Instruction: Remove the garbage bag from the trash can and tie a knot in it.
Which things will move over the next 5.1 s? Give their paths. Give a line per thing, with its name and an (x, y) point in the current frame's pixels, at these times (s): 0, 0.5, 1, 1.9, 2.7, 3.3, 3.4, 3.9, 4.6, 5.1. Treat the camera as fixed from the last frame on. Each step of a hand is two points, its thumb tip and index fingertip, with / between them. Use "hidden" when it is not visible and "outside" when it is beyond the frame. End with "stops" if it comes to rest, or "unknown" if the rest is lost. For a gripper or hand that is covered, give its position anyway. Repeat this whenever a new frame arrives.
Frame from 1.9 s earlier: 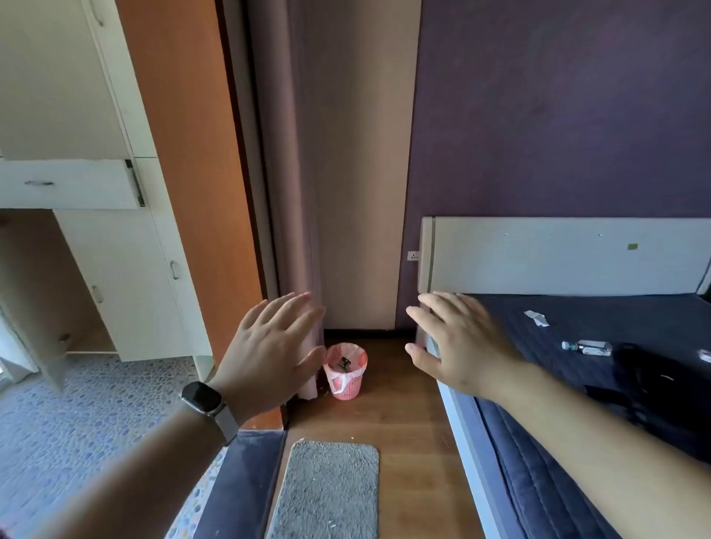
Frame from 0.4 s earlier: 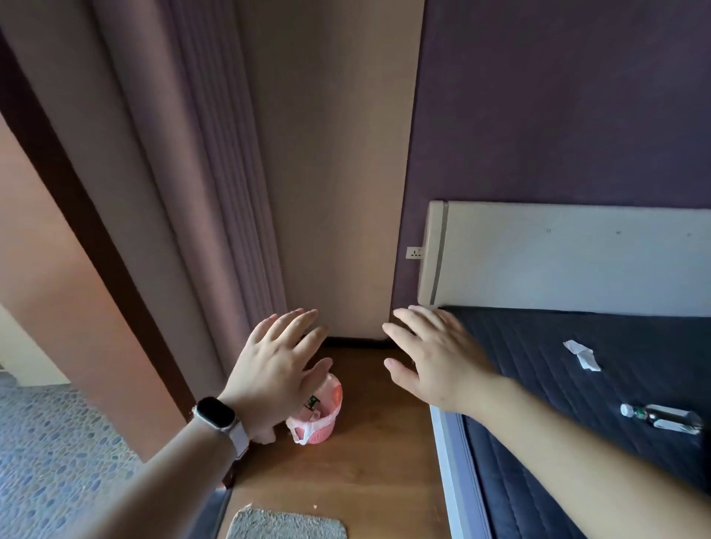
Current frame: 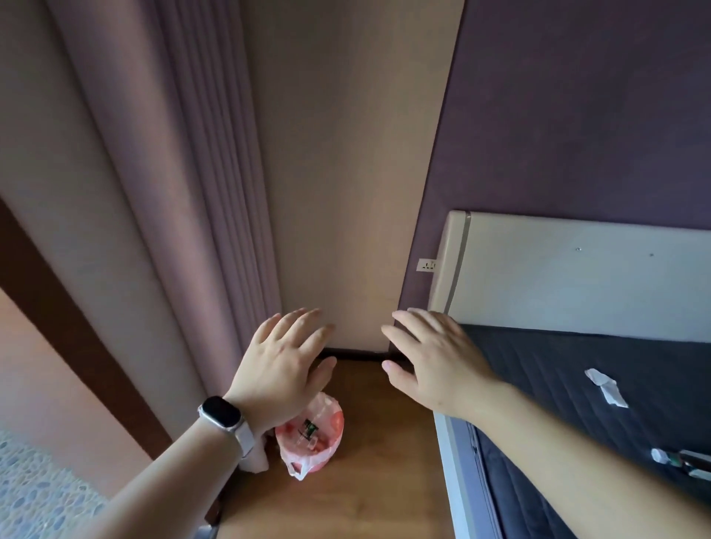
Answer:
left hand: (328, 361)/(325, 331) (320, 302)/(314, 283) (352, 261)/(338, 247) (286, 272)/(268, 263) (310, 314)/(292, 320) (313, 408)/(303, 417) (316, 421)/(306, 429) (321, 464)/(308, 466) (312, 455)/(317, 466) (317, 448)/(321, 450)
right hand: (388, 359)/(390, 331) (371, 285)/(370, 269) (393, 243)/(385, 234) (319, 251)/(306, 247) (315, 283)/(301, 285) (330, 362)/(318, 361) (332, 374)/(321, 372) (341, 402)/(326, 395) (329, 403)/(332, 402) (331, 403)/(336, 398)

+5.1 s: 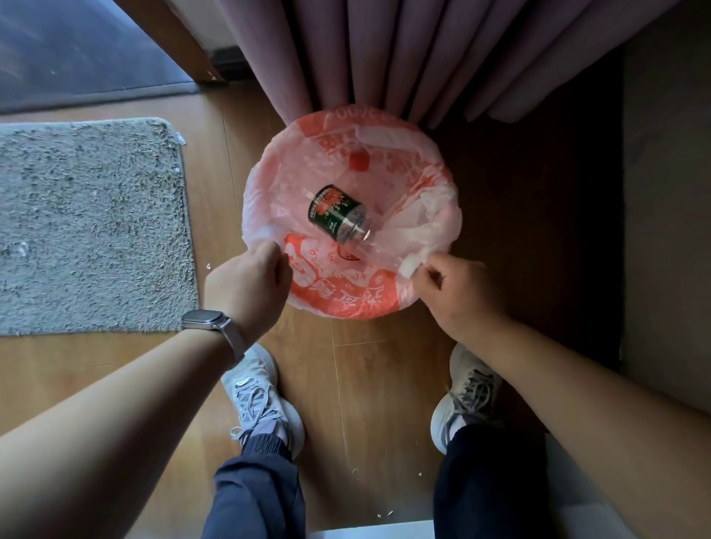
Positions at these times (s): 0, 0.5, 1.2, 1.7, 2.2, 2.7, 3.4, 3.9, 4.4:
left hand: (283, 259)/(270, 274) (298, 255)/(285, 267) (259, 181)/(249, 174) (281, 182)/(278, 187) (312, 207)/(309, 207) (266, 264)/(260, 252) (237, 228)/(242, 219) (304, 204)/(277, 196) (289, 220)/(289, 235)
right hand: (421, 271)/(435, 290) (410, 271)/(418, 282) (421, 201)/(430, 204) (419, 209)/(433, 216) (382, 237)/(387, 213) (405, 278)/(420, 260) (399, 267)/(405, 261) (395, 266)/(406, 244) (409, 307)/(413, 319)

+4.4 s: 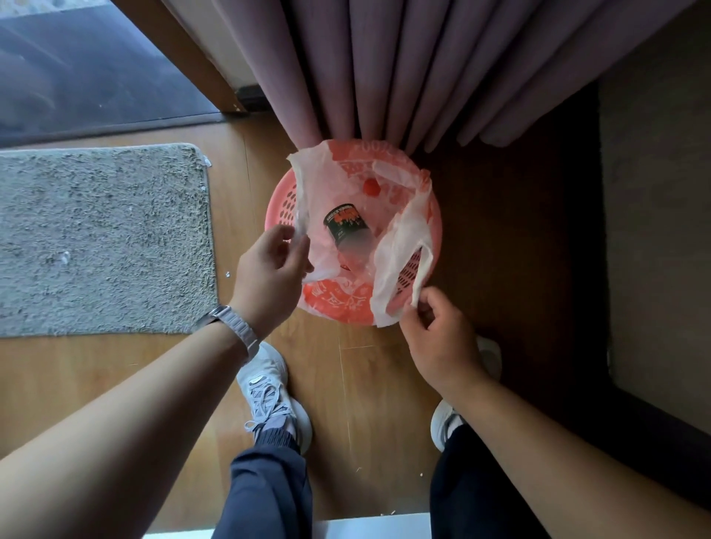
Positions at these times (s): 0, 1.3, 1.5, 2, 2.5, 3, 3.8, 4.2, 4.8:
white and red plastic garbage bag: (361, 233) (325, 211) (340, 213) (242, 99) hidden hidden hidden hidden hidden
left hand: (305, 232)/(305, 244) (219, 129)/(229, 141) (268, 154)/(268, 158) unknown
right hand: (403, 305)/(407, 315) (428, 191)/(421, 196) (423, 197)/(417, 200) outside/(594, 80) unknown

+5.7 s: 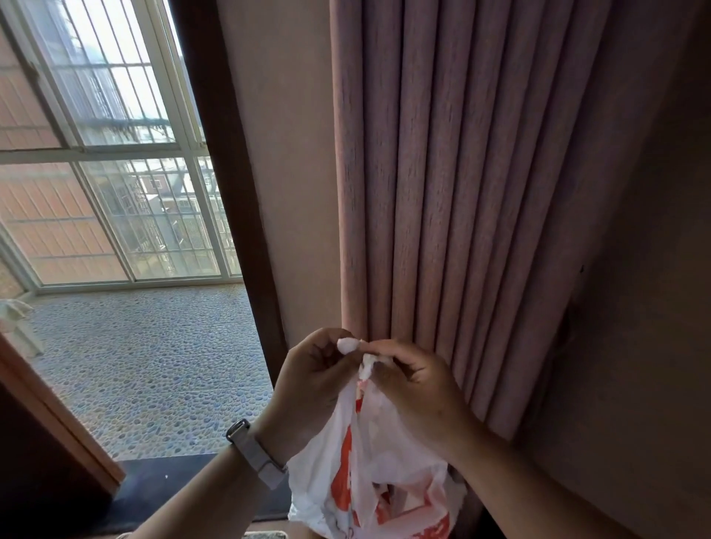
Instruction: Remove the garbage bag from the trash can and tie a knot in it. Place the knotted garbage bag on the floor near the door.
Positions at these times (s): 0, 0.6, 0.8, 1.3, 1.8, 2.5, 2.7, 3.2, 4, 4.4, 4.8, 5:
white and red plastic garbage bag: (372, 461) (378, 451) (381, 450) (374, 448) (347, 462) (406, 502) (406, 485) (446, 477) (455, 490) (413, 483) outside outside
left hand: (364, 353)/(366, 352) (365, 339)/(371, 350) (360, 333)/(369, 351) (335, 367)/(326, 389) (312, 360)/(319, 365) (375, 381)/(385, 377) (398, 376)/(382, 372) (436, 377)/(438, 362) (428, 338)/(421, 361) (375, 340)/(376, 362) (122, 399)/(126, 405) outside
right hand: (367, 363)/(353, 350) (388, 331)/(388, 345) (419, 315)/(414, 326) (424, 352)/(438, 370) (414, 365)/(417, 379) (393, 375)/(389, 386) (403, 376)/(391, 375) (423, 360)/(426, 352) (451, 397)/(442, 384) (389, 455)/(369, 407) (185, 508)/(182, 469) outside/(52, 527)

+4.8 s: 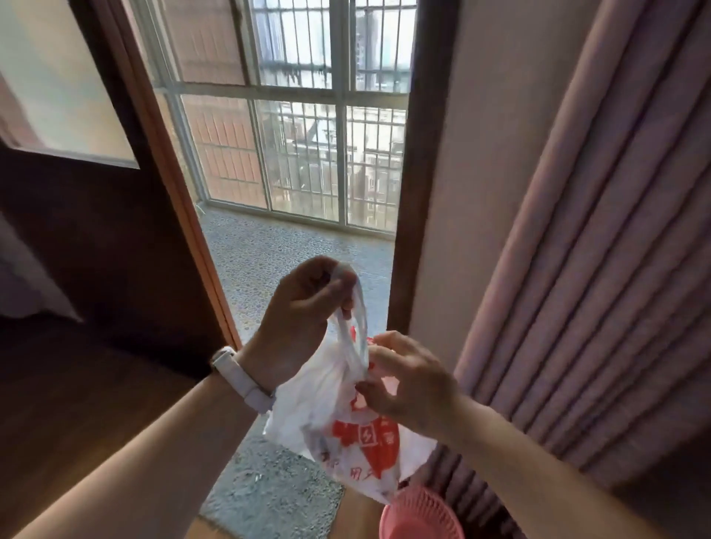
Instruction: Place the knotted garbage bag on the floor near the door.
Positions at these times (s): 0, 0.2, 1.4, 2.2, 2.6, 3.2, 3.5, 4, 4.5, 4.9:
white and red plastic garbage bag: (347, 420) (245, 412) (40, 267) outside outside outside outside outside outside outside
left hand: (352, 281)/(352, 287) (237, 285)/(237, 287) outside outside outside outside outside outside outside outside
right hand: (358, 384)/(356, 356) (266, 381)/(268, 359) (45, 267)/(34, 256) outside outside outside outside outside outside outside

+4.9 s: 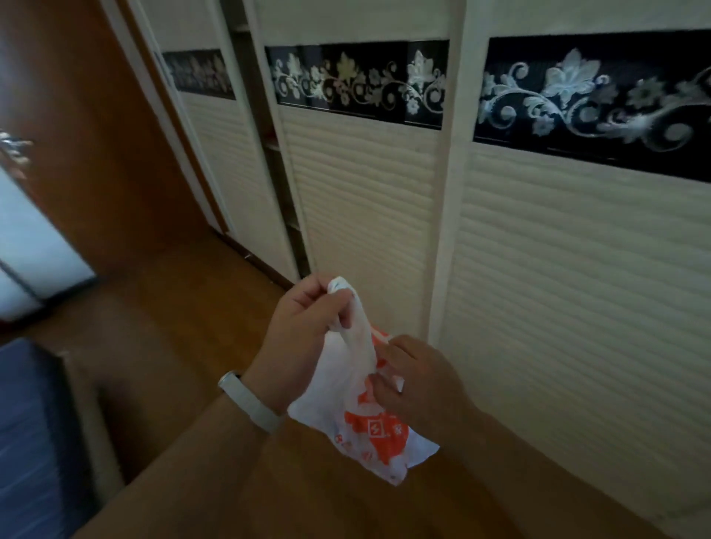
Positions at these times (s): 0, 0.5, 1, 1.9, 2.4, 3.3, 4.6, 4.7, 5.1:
white and red plastic garbage bag: (355, 398) (300, 302) (184, 258) (123, 194) (104, 184) (20, 177) outside outside outside
left hand: (348, 293)/(348, 312) (269, 222)/(280, 224) (157, 191)/(164, 193) (98, 158)/(102, 155) (75, 150)/(81, 150) outside outside outside outside
right hand: (371, 372)/(372, 346) (303, 283)/(303, 277) (189, 245)/(194, 243) (127, 192)/(127, 189) (105, 180)/(106, 182) (26, 171)/(33, 176) (7, 161)/(8, 160) outside outside

